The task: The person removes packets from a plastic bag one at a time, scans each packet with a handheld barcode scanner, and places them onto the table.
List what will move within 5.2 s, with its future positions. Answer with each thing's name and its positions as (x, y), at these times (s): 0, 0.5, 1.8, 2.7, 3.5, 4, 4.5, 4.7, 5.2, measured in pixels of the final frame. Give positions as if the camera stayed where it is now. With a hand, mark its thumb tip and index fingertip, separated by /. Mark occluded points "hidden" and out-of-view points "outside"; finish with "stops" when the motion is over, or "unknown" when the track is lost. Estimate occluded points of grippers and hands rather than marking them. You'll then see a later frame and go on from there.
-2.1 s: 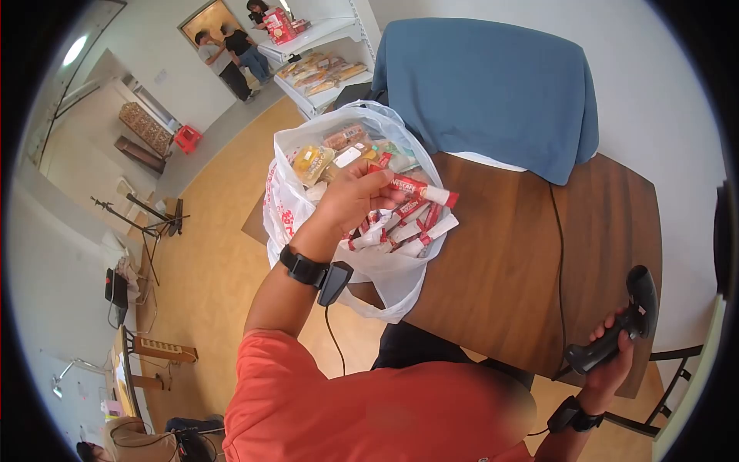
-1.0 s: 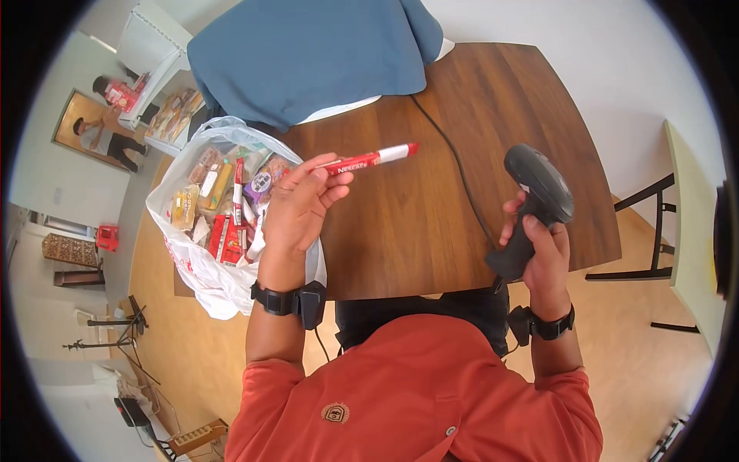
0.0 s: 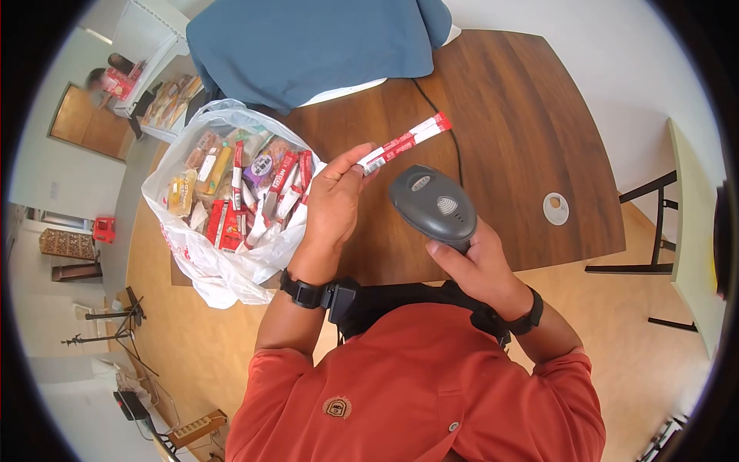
dark gray handheld barcode scanner: (436, 210) (435, 212) (507, 226) (475, 219) (481, 214) (495, 201) (456, 197) stops
red Nescafe stick packet: (403, 143) (413, 149) (519, 83) stops
red Nescafe stick packet: (238, 176) (238, 176) (238, 176) (235, 179) (190, 170) (319, 147) (362, 151) (363, 151) (368, 153)
left hand: (359, 166)/(371, 148) (364, 172)/(380, 153) (401, 152)/(402, 145) (242, 212)/(231, 212) (199, 168)/(199, 166) (289, 153)/(306, 138) (330, 159)/(342, 144) (333, 161)/(343, 143) (338, 162)/(349, 145)
right hand: (435, 243)/(433, 221) (435, 247)/(433, 220) (501, 251)/(489, 215) (471, 241)/(461, 208) (478, 237)/(466, 205) (488, 227)/(479, 200) (451, 230)/(442, 211) (452, 231)/(444, 212) (454, 233)/(448, 212)

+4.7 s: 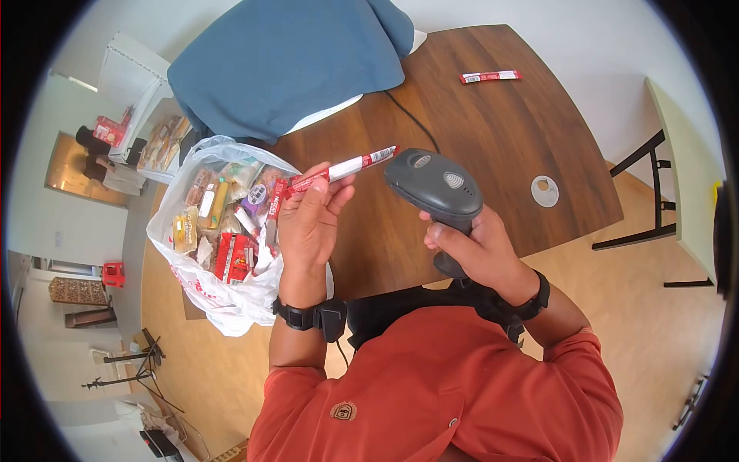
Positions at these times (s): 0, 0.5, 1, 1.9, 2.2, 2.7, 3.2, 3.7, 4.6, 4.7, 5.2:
dark gray handheld barcode scanner: (439, 196) (441, 198) (512, 225) (502, 219) (481, 221) (465, 219) (456, 215) (416, 229) (434, 222) (460, 213) (549, 207)
red Nescafe stick packet: (344, 169) (348, 170) (465, 91) (489, 84) stops
red Nescafe stick packet: (275, 208) (275, 208) (275, 208) (275, 208) (275, 204) (249, 197) (319, 177) (359, 180) (379, 169) (397, 145) (492, 92)
left hand: (318, 181)/(325, 164) (322, 182)/(330, 165) (458, 79)/(459, 86) (271, 200)/(265, 201) (272, 208)/(263, 207) (253, 199)/(247, 190) (301, 191)/(291, 171) (358, 193)/(338, 173) (378, 181)/(364, 162) (391, 150)/(381, 135) (478, 87)/(462, 86)
right hand: (437, 229)/(427, 213) (440, 231)/(431, 212) (500, 258)/(490, 239) (499, 242)/(485, 212) (478, 243)/(464, 217) (462, 243)/(450, 217) (454, 246)/(440, 229) (423, 272)/(412, 245) (439, 266)/(429, 243) (460, 256)/(449, 235) (540, 232)/(531, 202)

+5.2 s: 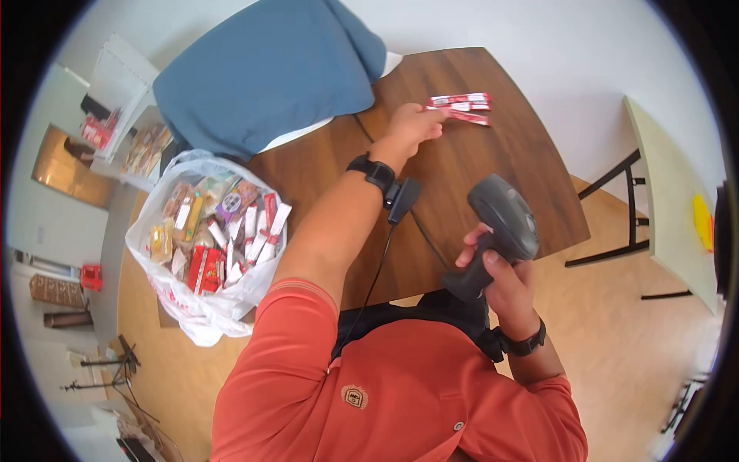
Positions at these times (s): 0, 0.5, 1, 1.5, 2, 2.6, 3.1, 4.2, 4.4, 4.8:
dark gray handheld barcode scanner: (500, 231) (458, 225) (419, 236) (428, 234) (432, 234) (407, 237) (413, 238) (475, 233) (474, 226) (458, 224)
red stick packet with white label: hidden hidden (224, 256) (222, 211) (316, 189) (348, 193) (358, 187) (447, 135) stops
left hand: (444, 112)/(430, 110) (268, 220)/(266, 216) (232, 257)/(225, 255) (212, 216)/(202, 195) (296, 203)/(286, 180) (332, 210)/(321, 190) (339, 198)/(332, 182) (351, 157)/(345, 142) (248, 195)/(242, 195) (221, 229)/(211, 229)
right hand: (490, 255)/(482, 227) (452, 247)/(441, 214) (412, 256)/(403, 227) (422, 254)/(411, 227) (428, 259)/(417, 238) (400, 270)/(395, 251) (406, 274)/(397, 254) (470, 243)/(465, 213) (470, 235)/(462, 207) (453, 233)/(447, 208)

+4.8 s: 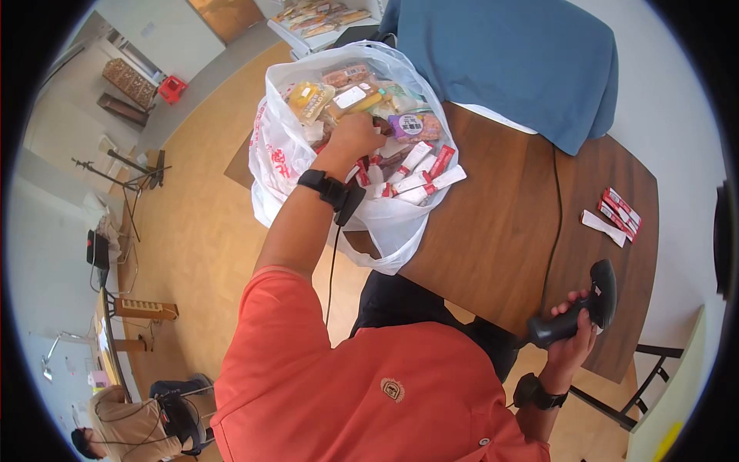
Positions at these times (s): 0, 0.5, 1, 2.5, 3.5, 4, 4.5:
dark gray handheld barcode scanner: (589, 307) (593, 306) (581, 291) (616, 338) (587, 255) (535, 231) (539, 236)
red stick packet with white label: (375, 133) (450, 119) (564, 212) (619, 211) (611, 215) stops
red stick packet with white label: hidden hidden hidden hidden (387, 181) (378, 140) (493, 164)
left hand: (381, 138)/(368, 129) (422, 119)/(418, 94) (545, 216)/(550, 186) (618, 212)/(612, 196) (386, 187)/(382, 179) (366, 147)/(373, 125) (457, 169)/(461, 136)
right hand: (585, 311)/(588, 288) (586, 313)/(590, 290) (564, 311)/(566, 289) (612, 340)/(622, 318) (573, 267)/(576, 241) (519, 256)/(520, 230) (522, 264)/(527, 239)

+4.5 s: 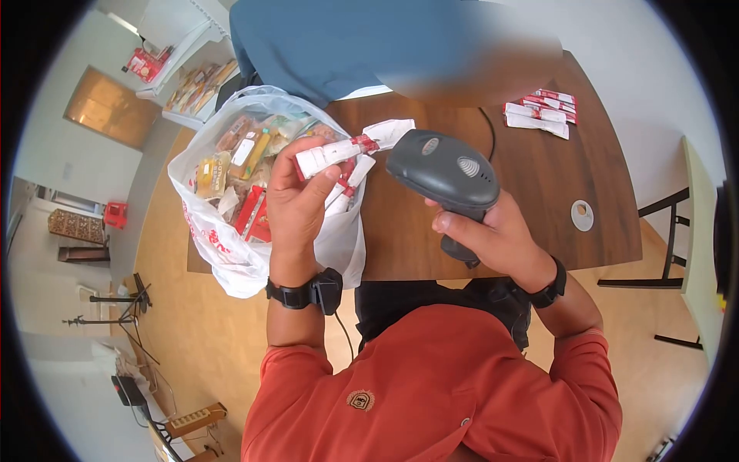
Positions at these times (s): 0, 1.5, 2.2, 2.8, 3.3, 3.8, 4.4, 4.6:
dark gray handheld barcode scanner: (447, 181) (570, 215) (521, 200) (523, 193) (519, 193) (498, 204) (552, 216) (573, 222)
red stick packet with white label: (354, 147) (542, 103) (538, 105) (538, 105) (538, 105) (538, 105) hidden hidden
red stick packet with white label: (318, 184) (318, 184) (322, 175) (335, 141) (421, 138) (433, 142) (520, 109) (543, 110)
left hand: (332, 170)/(319, 139) (519, 100)/(512, 79) (338, 195)/(334, 181) (291, 146)/(298, 138) (377, 149)/(385, 137) (391, 151)/(399, 139) (501, 108)/(502, 103) (526, 106)/(526, 104)
right hand: (443, 219)/(438, 191) (553, 240)/(548, 217) (512, 224)/(505, 199) (510, 220)/(504, 193) (510, 223)/(503, 205) (492, 238)/(485, 216) (541, 245)/(534, 220) (563, 248)/(557, 224)

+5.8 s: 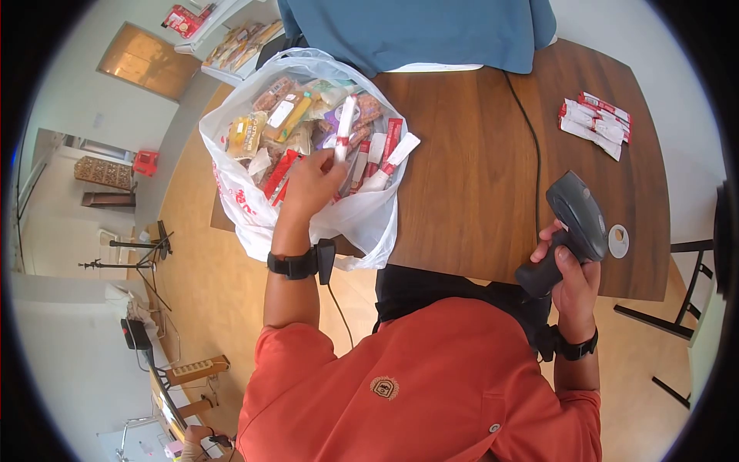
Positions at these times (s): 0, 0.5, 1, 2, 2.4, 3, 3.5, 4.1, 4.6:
dark gray handheld barcode scanner: (572, 229) (568, 229) (540, 232) (609, 257) (605, 255) (574, 235) (570, 239) (559, 241) (545, 235)
red stick packet with white label: (342, 139) (478, 149) (503, 155) (586, 95) (608, 113) stops
red stick packet with white label: (389, 166) (389, 166) (389, 166) (389, 166) (389, 166) (389, 166) (392, 168) (399, 153) (494, 154)
left hand: (343, 170)/(337, 164) (431, 148)/(467, 160) (459, 148)/(486, 160) (565, 109)/(559, 101) (583, 108)/(581, 102) (364, 151)/(362, 148) (368, 194)/(359, 186) (370, 170)/(364, 167) (444, 166)/(446, 157)
right hand: (562, 250)/(558, 220) (558, 258)/(554, 233) (527, 270)/(528, 247) (592, 284)/(593, 258) (588, 284)/(588, 256) (563, 259)/(558, 231) (557, 267)/(555, 235) (549, 267)/(545, 237) (530, 268)/(528, 245)

